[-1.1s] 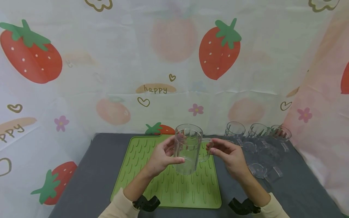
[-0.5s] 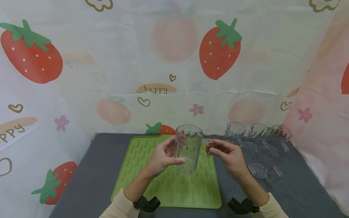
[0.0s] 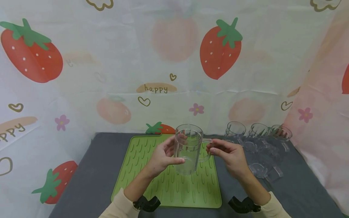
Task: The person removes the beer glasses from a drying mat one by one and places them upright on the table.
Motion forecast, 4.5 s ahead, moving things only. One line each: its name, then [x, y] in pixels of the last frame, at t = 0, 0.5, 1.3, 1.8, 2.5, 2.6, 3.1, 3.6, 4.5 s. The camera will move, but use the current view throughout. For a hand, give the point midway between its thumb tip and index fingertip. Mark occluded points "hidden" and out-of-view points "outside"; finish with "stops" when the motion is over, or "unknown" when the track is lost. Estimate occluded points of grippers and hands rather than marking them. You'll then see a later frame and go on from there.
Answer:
clear beer glass with handle: [188, 150] [191, 147] [224, 131] [250, 126] [288, 129] [293, 130] [312, 139] [320, 148] [299, 164]
left hand: [182, 143] [182, 142] [164, 147] [140, 156] [126, 170] [126, 172] unknown
right hand: [206, 143] [209, 142] [239, 133] [264, 133] [300, 139] [305, 140] [323, 150] [330, 158] [308, 170]

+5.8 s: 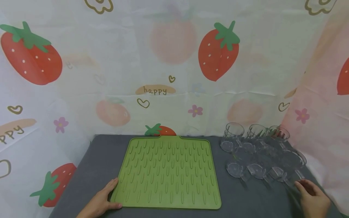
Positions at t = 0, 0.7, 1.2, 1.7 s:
right hand: [287, 175] [303, 170] [304, 153] unknown

